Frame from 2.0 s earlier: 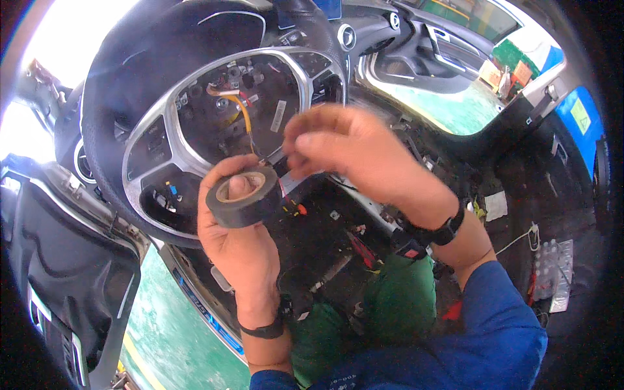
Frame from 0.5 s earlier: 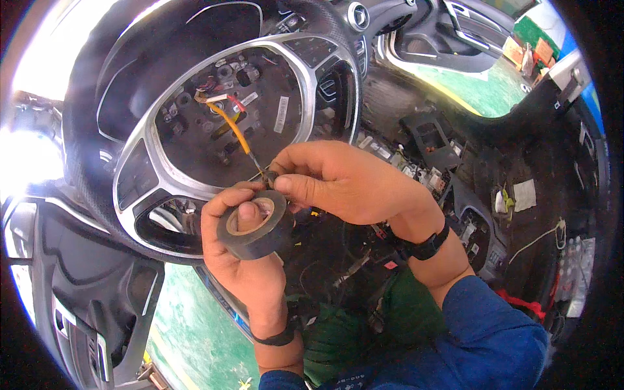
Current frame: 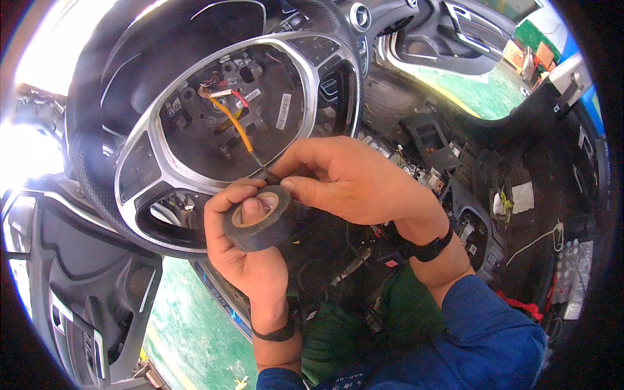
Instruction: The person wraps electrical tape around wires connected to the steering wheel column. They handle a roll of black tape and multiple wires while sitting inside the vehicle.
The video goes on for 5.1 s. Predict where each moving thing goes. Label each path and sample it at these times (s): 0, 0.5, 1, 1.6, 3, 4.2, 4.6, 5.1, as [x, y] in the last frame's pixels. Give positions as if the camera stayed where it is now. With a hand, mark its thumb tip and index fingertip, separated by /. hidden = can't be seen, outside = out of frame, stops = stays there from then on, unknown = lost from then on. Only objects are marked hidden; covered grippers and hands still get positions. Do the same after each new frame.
roll of black electrical tape: [259, 218] [255, 211] [254, 209] [272, 215] [246, 249] [222, 271] [218, 272] [224, 269]
yellow-sleeved wire bundle with connector: [263, 171] [276, 160] [274, 164] [279, 164] [294, 148] [232, 124] stops
left hand: [253, 199]/[250, 191] [246, 198]/[246, 191] [268, 213]/[251, 190] [271, 212]/[280, 195] [262, 234]/[254, 227] [244, 249]/[228, 243] [236, 249]/[215, 244] [244, 255]/[228, 244]
right hand: [291, 185]/[283, 181] [295, 173]/[295, 167] [300, 183]/[296, 172] [302, 171]/[304, 163] [310, 150]/[304, 151] [247, 227]/[237, 214] [246, 240]/[243, 232] [270, 213]/[267, 205]

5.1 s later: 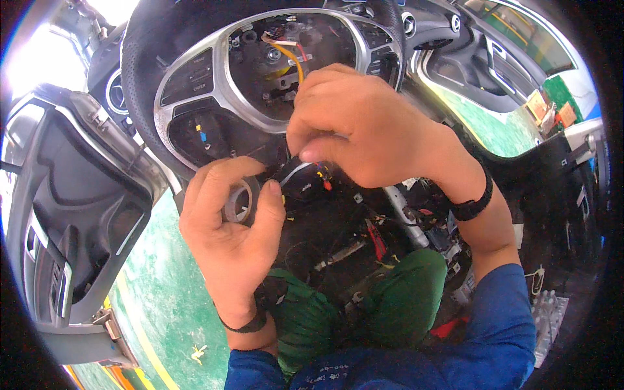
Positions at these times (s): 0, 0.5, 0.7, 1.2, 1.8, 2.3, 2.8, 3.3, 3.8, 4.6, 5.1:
roll of black electrical tape: [242, 201] [224, 209] [219, 212] [214, 204] [227, 204] [213, 200] [219, 197] [216, 201] [235, 199] [226, 237] hidden
left hand: [267, 191]/[254, 176] [248, 189]/[241, 182] [243, 191]/[234, 185] [241, 185]/[231, 180] [239, 177]/[232, 177] [242, 178]/[229, 175] [245, 178]/[237, 172] [243, 180]/[232, 175] [242, 174]/[234, 172] [233, 233]/[231, 227] [255, 264]/[246, 255]
right hand: [307, 153]/[307, 144] [276, 152]/[252, 119] [261, 180]/[259, 166] [263, 177]/[258, 167] [258, 165]/[252, 159] [256, 160]/[252, 151] [274, 152]/[266, 129] [260, 172]/[263, 155] [250, 152]/[251, 147] [245, 144]/[231, 133] [261, 159]/[234, 147]

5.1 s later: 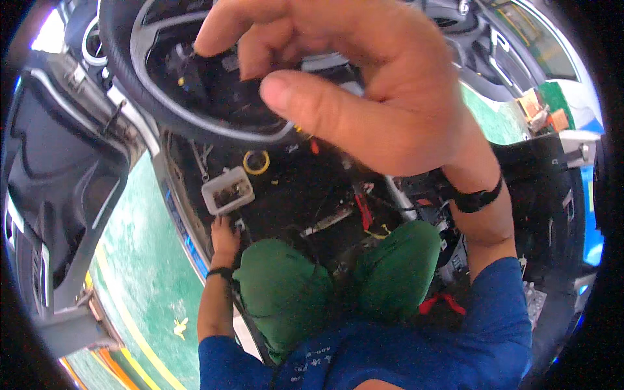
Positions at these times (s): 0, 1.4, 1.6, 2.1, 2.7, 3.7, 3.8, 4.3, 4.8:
yellow-sleeved wire bundle with connector: hidden [341, 36] [343, 33] [355, 38] [356, 34] [343, 41] [340, 43] [338, 50] [328, 18]
strip of black electrical tape: hidden [302, 90] [311, 74] [336, 74] [347, 51] [359, 54] [360, 56] [348, 63] [326, 55]
left hand: [239, 220]/[230, 211] [344, 57]/[331, 49] [343, 55]/[340, 51] [358, 61]/[353, 57] [362, 53]/[344, 41] [339, 48]/[346, 68] [330, 57]/[338, 69] [336, 74]/[337, 81] [340, 79]/[335, 90]
right hand: [299, 63]/[259, 45] [384, 39]/[371, 38] [374, 52]/[359, 47] [381, 57]/[373, 53] [383, 61]/[374, 56] [388, 64]/[384, 48] [383, 50]/[364, 36] [363, 52]/[373, 75] [328, 50]/[344, 68]

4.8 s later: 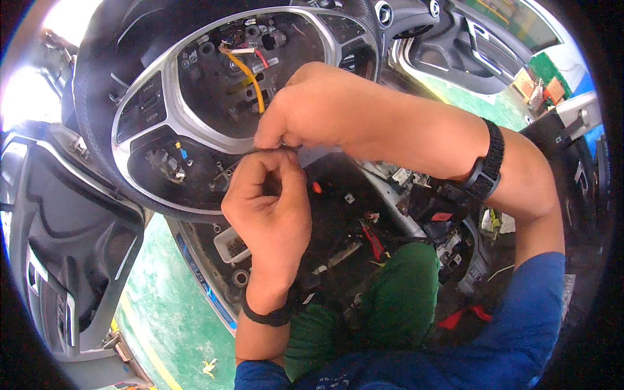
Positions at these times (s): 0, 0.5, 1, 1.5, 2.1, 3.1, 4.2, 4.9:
yellow-sleeved wire bundle with connector: [260, 105] [275, 130] [282, 114] [278, 120] [273, 129] [261, 136] [245, 92] [271, 126]
strip of black electrical tape: [266, 142] [247, 140] [258, 136] [284, 130] [286, 124] [267, 137] hidden [259, 141]
left hand: [288, 156]/[288, 167] [286, 153]/[291, 158] [294, 155]/[300, 160] [281, 146]/[276, 136] [263, 135]/[280, 145] [244, 142]/[265, 144] [283, 146]/[278, 152] [289, 148]/[286, 154]
right hand: [263, 142]/[283, 151] [285, 134]/[295, 134] [288, 139]/[303, 136] [298, 143]/[288, 117] [308, 139]/[278, 113] [273, 136]/[290, 140] [241, 148]/[260, 143] [282, 131]/[279, 122]

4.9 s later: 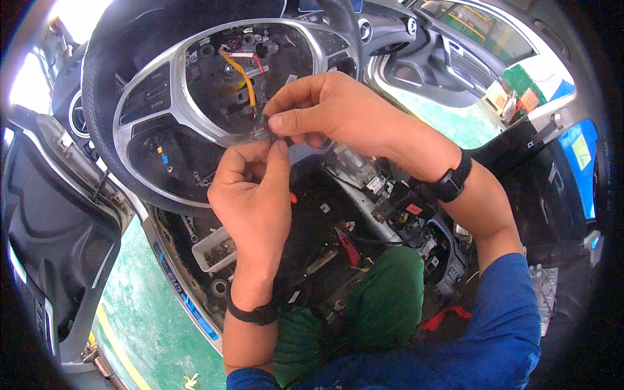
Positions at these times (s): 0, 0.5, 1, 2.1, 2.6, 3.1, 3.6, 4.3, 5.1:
yellow-sleeved wire bundle with connector: [263, 125] [269, 121] [282, 113] [274, 115] [266, 119] [255, 123] [239, 126] [241, 124] [259, 120]
strip of black electrical tape: [251, 137] [252, 136] [270, 114] hidden [271, 110] [262, 131] [253, 121] [254, 122] [267, 120]
left hand: [279, 145]/[275, 151] [274, 147]/[271, 144] [262, 126]/[251, 114] [271, 127]/[277, 128] [262, 127]/[272, 127] [248, 131]/[261, 129] [227, 135]/[248, 130] [225, 134]/[245, 130] [261, 135]/[266, 136]
right hand: [274, 128]/[269, 122] [278, 131]/[282, 133] [292, 126]/[288, 110] [301, 156]/[309, 142] [286, 107]/[274, 125] [270, 115]/[271, 125] [270, 135]/[272, 112] [269, 125]/[269, 112] [273, 116]/[276, 105]

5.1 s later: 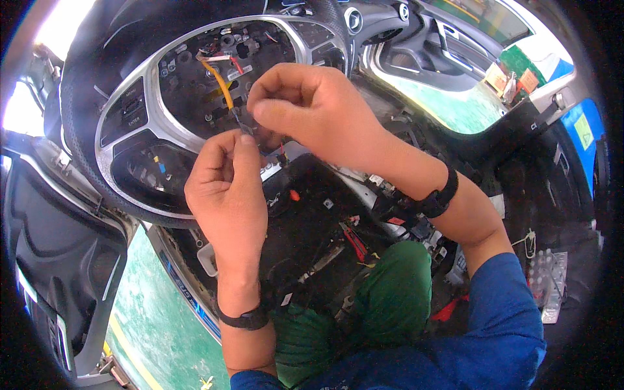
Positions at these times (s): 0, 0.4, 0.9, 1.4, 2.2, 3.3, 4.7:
strip of black electrical tape: [250, 125] [252, 109] [253, 118] [254, 127] [236, 128] [247, 127] [250, 122]
left hand: [245, 140]/[251, 141] [248, 141]/[251, 150] [250, 140]/[248, 149] [261, 141]/[259, 140] [243, 133]/[254, 138] [244, 132]/[266, 159] [246, 135]/[246, 128]
right hand: [255, 120]/[258, 107] [261, 93]/[270, 79] [263, 137]/[300, 141] [293, 48]/[300, 56] [254, 132]/[261, 131] [250, 129]/[244, 127] [263, 126]/[263, 125]

